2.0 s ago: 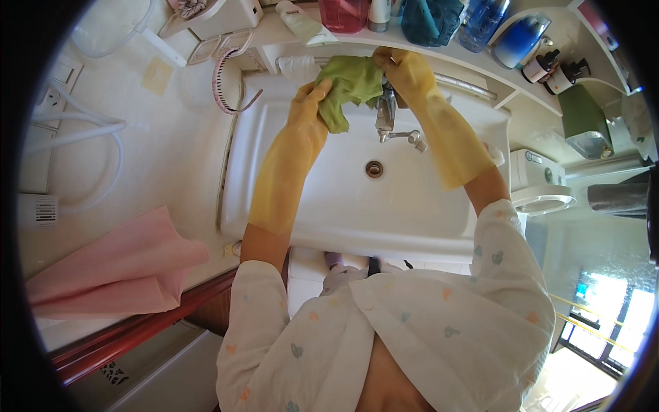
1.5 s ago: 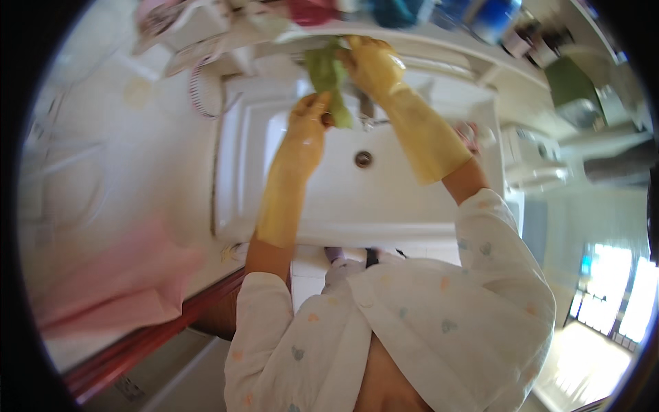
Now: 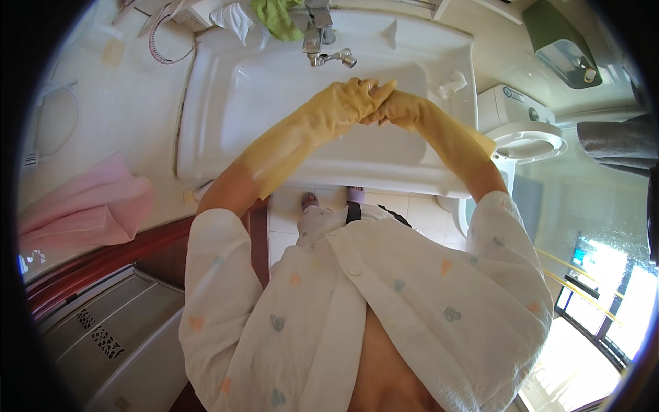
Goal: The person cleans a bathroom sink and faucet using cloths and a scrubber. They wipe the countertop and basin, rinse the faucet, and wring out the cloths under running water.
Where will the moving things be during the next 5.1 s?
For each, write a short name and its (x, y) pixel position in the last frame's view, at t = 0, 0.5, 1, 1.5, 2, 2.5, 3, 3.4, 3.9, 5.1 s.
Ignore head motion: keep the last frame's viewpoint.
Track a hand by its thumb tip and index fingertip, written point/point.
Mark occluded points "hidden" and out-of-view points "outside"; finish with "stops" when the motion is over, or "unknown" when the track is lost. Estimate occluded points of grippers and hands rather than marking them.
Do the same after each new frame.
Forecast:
pink and grey cloth: (375, 95) (370, 94) (370, 83) (331, 100) (253, 91) (197, 105) (396, 155) (270, 165) (438, 142) (358, 45)
small translucent white bottle: (451, 85) (451, 85) (451, 85) (451, 85) (451, 85) (451, 85) (451, 85) (451, 85) (451, 85) (270, 130)
left hand: (357, 99)/(377, 82) (359, 103)/(359, 101) (359, 88)/(358, 87) (320, 102)/(318, 98) (224, 141)/(220, 140) (197, 208)/(195, 205) (214, 166)/(213, 160) (228, 139)/(227, 131) (430, 97)/(436, 78) (265, 129)/(267, 121)
right hand: (359, 110)/(357, 107) (377, 97)/(380, 94) (371, 96)/(370, 86) (350, 99)/(348, 83) (256, 64)/(263, 66) (196, 129)/(195, 108) (397, 166)/(394, 161) (295, 179)/(289, 170) (410, 169)/(430, 148) (358, 64)/(342, 52)

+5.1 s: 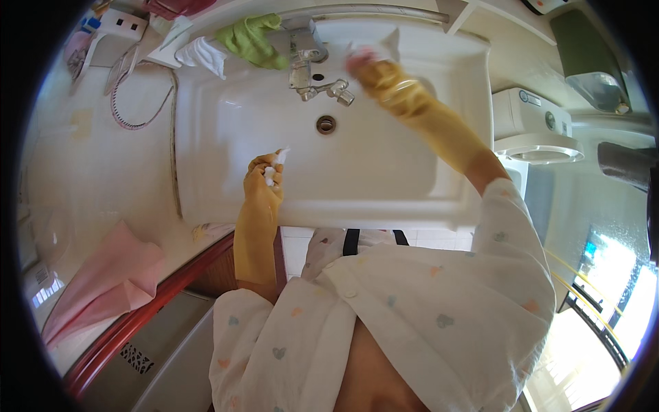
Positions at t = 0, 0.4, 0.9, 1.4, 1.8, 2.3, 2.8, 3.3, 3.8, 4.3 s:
pink and grey cloth: (362, 62) (389, 100) (448, 62) (450, 200) (330, 194) (425, 262) (457, 292) (458, 303) (457, 250) (437, 191)
small translucent white bottle: (275, 168) (268, 175) (277, 177) (283, 161) (317, 127) (358, 91) (393, 64) (453, 59) (441, 83) (441, 83)
left hand: (270, 164)/(270, 156) (263, 161)/(265, 157) (273, 168)/(273, 165) (284, 146)/(284, 141) (339, 121)/(329, 133) (364, 105)/(353, 109) (406, 70)/(401, 67) (454, 64)/(461, 53) (448, 124)/(447, 115) (432, 177)/(432, 171)
right hand: (364, 83)/(345, 69) (397, 131)/(390, 111) (449, 66)/(442, 53) (439, 207)/(439, 193) (334, 197)/(329, 190) (441, 262)/(433, 245) (469, 296)/(470, 280) (464, 311)/(468, 297) (472, 260)/(470, 239) (446, 198)/(449, 185)

